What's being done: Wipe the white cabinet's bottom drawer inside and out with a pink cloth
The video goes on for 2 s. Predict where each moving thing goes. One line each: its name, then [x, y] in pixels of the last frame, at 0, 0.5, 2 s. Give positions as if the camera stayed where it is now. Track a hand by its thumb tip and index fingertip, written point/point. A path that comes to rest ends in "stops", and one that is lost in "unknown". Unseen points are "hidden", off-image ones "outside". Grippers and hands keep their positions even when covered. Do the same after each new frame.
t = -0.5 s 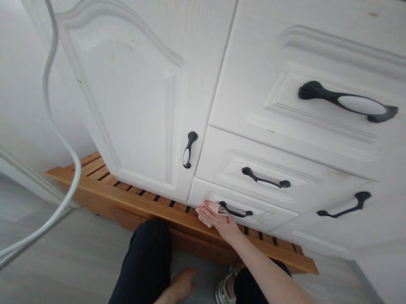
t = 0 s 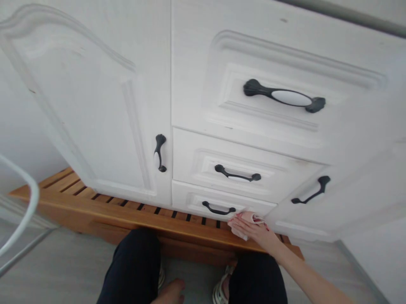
pink cloth: [246, 224] [263, 232] [216, 302]
left hand: [180, 303]/[185, 292] [194, 296]/[205, 273] [219, 289]/[219, 270]
right hand: [254, 223]/[246, 209] [253, 238]/[254, 219] outside/[219, 286]

